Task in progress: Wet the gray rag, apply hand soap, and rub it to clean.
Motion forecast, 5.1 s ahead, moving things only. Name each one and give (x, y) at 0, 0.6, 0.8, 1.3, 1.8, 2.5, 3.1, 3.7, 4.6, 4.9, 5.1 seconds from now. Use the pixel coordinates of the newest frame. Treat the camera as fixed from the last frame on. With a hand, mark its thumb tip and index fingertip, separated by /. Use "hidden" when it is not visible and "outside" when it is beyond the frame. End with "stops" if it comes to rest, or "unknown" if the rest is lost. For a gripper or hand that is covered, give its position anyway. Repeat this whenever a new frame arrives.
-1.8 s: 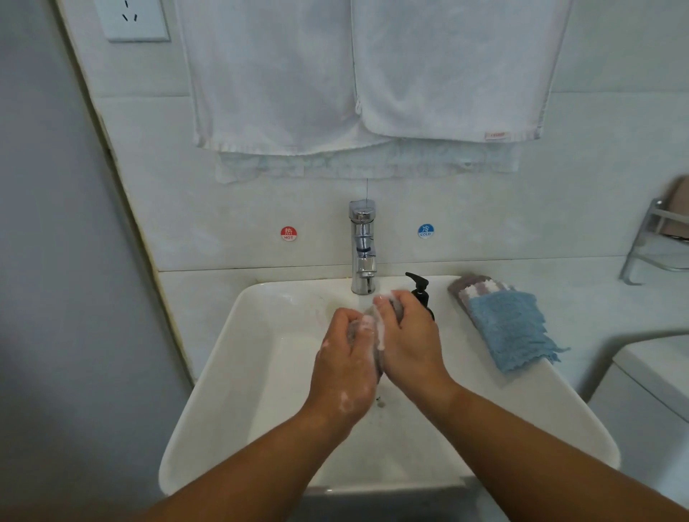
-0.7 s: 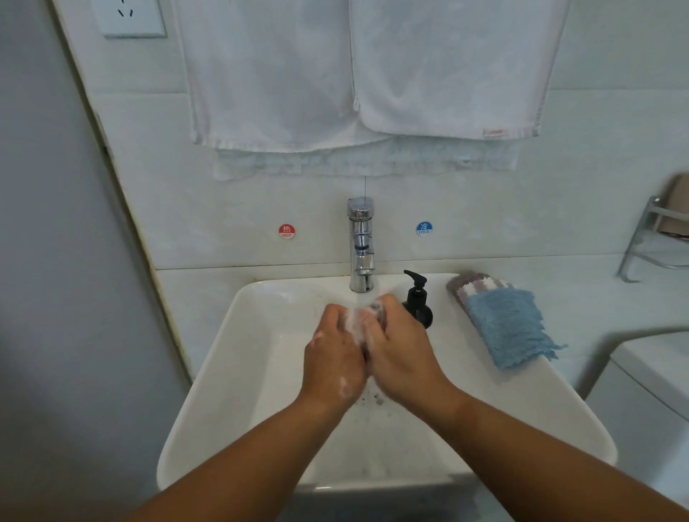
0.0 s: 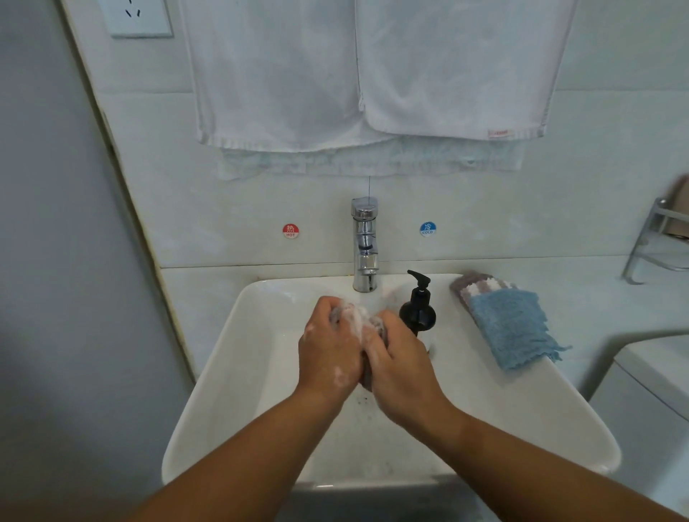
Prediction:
gray rag: (363, 326) (379, 323) (364, 325) (363, 324) (381, 334) (370, 329) (373, 332) (367, 325) (377, 331) (367, 328) (375, 330)
left hand: (345, 303)/(354, 308) (366, 316)/(376, 325) (347, 301)/(352, 307) (357, 312)/(358, 321) (367, 324)/(376, 334) (355, 307)/(362, 317) (364, 314)/(371, 321) (359, 313)/(362, 319) (378, 325)/(376, 330) (364, 324)/(358, 325) (369, 319)/(373, 327)
right hand: (366, 326)/(365, 345) (385, 303)/(380, 315) (367, 326)/(365, 339) (367, 313)/(367, 328) (384, 305)/(381, 316) (375, 315)/(373, 333) (387, 315)/(379, 329) (374, 316)/(371, 329) (390, 303)/(384, 315) (373, 320)/(369, 333) (387, 317)/(382, 333)

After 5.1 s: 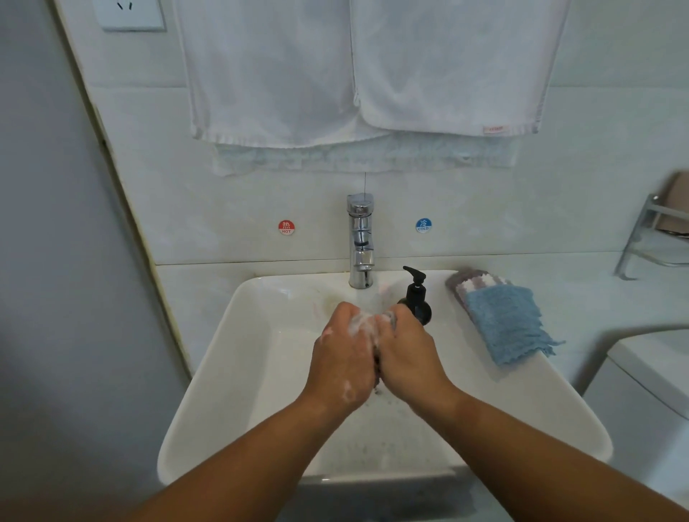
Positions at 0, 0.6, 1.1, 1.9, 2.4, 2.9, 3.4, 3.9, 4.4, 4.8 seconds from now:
gray rag: (370, 325) (362, 325) (373, 323) (371, 326) (376, 347) (368, 338) (362, 331) (363, 324) (379, 338) (377, 335)
left hand: (365, 315)/(368, 322) (355, 308)/(356, 312) (371, 330)/(363, 325) (370, 320)/(365, 319) (360, 318)/(357, 308) (345, 309)/(345, 303) (338, 296)/(350, 301) (344, 306)/(356, 307) (361, 304)/(370, 318) (365, 315)/(368, 318)
right hand: (383, 312)/(377, 328) (367, 317)/(362, 328) (374, 299)/(370, 307) (372, 299)/(371, 309) (376, 321)/(367, 313) (371, 311)/(374, 310) (374, 305)/(364, 305) (364, 302)/(364, 318) (384, 293)/(376, 303) (385, 296)/(377, 306)

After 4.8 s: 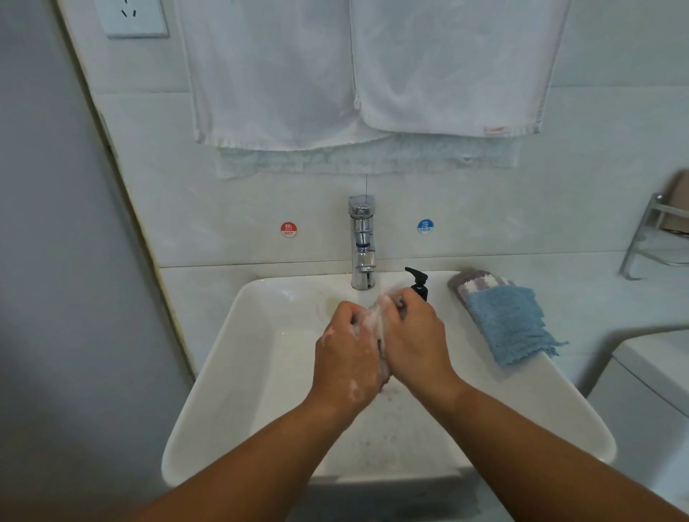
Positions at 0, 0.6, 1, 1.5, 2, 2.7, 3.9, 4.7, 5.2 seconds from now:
gray rag: (379, 336) (363, 328) (365, 326) (365, 331) (370, 341) (362, 332) (372, 339) (377, 345) (378, 347)
left hand: (367, 316)/(370, 319) (352, 305)/(355, 303) (354, 301)/(358, 301) (353, 306)/(363, 309) (350, 318)/(360, 324) (346, 302)/(351, 304) (363, 305)/(358, 294) (365, 316)/(361, 305) (364, 317)/(362, 308)
right hand: (387, 297)/(379, 308) (371, 322)/(363, 330) (374, 322)/(367, 334) (371, 306)/(366, 315) (374, 308)/(369, 318) (370, 322)/(364, 334) (378, 278)/(384, 265) (365, 204)/(360, 198) (364, 189)/(361, 182)

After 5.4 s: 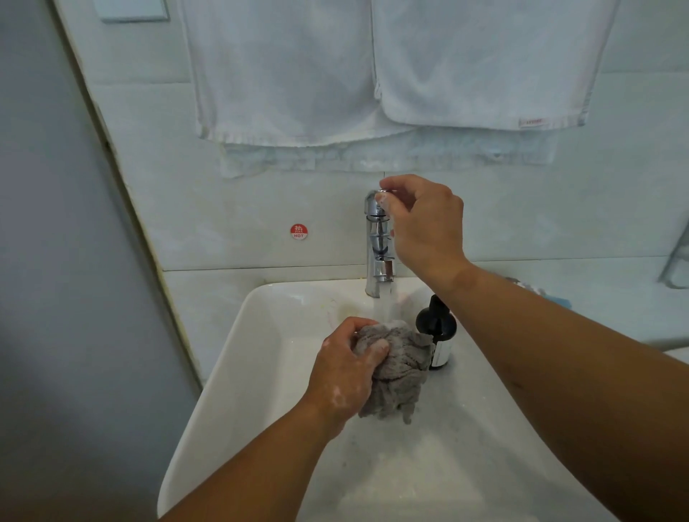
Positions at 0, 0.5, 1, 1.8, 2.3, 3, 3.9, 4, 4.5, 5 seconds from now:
gray rag: (398, 366) (389, 369) (378, 369) (399, 340) (376, 316) (369, 318) (382, 333) (390, 331) (391, 336) (381, 335)
left hand: (383, 331)/(381, 321) (371, 327)/(376, 322) (365, 326)/(373, 319) (383, 309)/(387, 309) (363, 305)/(368, 309) (365, 309)/(371, 311) (368, 319)/(375, 326) (381, 324)/(385, 327) (382, 320)/(386, 318) (370, 314)/(379, 313)
right hand: (383, 190)/(380, 182) (396, 292)/(400, 279) (377, 326)/(372, 339) (401, 315)/(396, 314) (377, 320)/(375, 323) (372, 328)/(373, 341) (382, 320)/(379, 326) (398, 312)/(392, 316) (399, 317)/(394, 332) (388, 326)/(384, 342)

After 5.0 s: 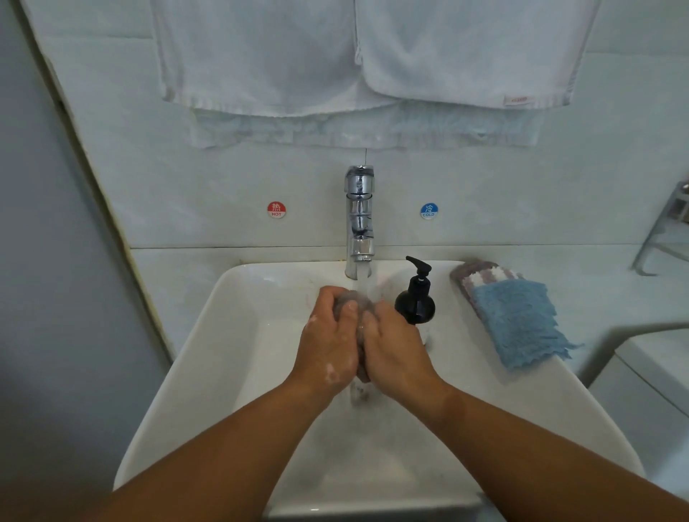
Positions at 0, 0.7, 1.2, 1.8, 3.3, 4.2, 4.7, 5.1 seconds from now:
gray rag: (357, 315) (368, 314) (359, 310) (361, 345) (355, 324) (367, 292) (358, 312) (358, 313)
left hand: (347, 294)/(356, 293) (358, 297)/(368, 293) (345, 290)/(353, 288) (367, 313)/(372, 295) (332, 286)/(338, 289) (355, 283)/(364, 287) (343, 294)/(351, 306) (344, 286)/(355, 301)
right hand: (365, 307)/(361, 323) (380, 293)/(374, 305) (366, 301)/(359, 315) (354, 308)/(347, 315) (358, 294)/(353, 284) (373, 278)/(367, 279) (358, 284)/(350, 294) (359, 281)/(351, 298)

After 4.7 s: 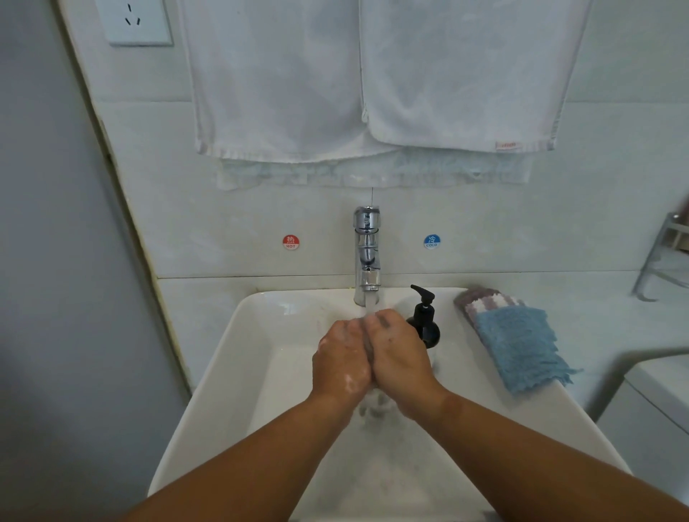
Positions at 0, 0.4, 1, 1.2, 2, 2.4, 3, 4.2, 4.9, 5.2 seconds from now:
gray rag: (367, 338) (367, 339) (367, 327) (367, 327) (365, 326) (367, 329) (370, 334) (366, 343) (367, 346) (366, 354)
left hand: (353, 321)/(361, 332) (354, 313)/(364, 327) (354, 311)/(358, 318) (360, 321)/(360, 322) (346, 312)/(354, 314) (358, 313)/(355, 317) (343, 309)/(350, 309) (347, 308)/(359, 325) (358, 336)/(364, 322) (355, 328)/(358, 334)
right hand: (367, 312)/(360, 321) (368, 309)/(360, 325) (371, 311)/(365, 314) (371, 311)/(362, 331) (365, 318)/(361, 312) (368, 300)/(358, 334) (373, 324)/(375, 308) (372, 301)/(358, 327) (373, 350)/(355, 328) (365, 325)/(359, 333)

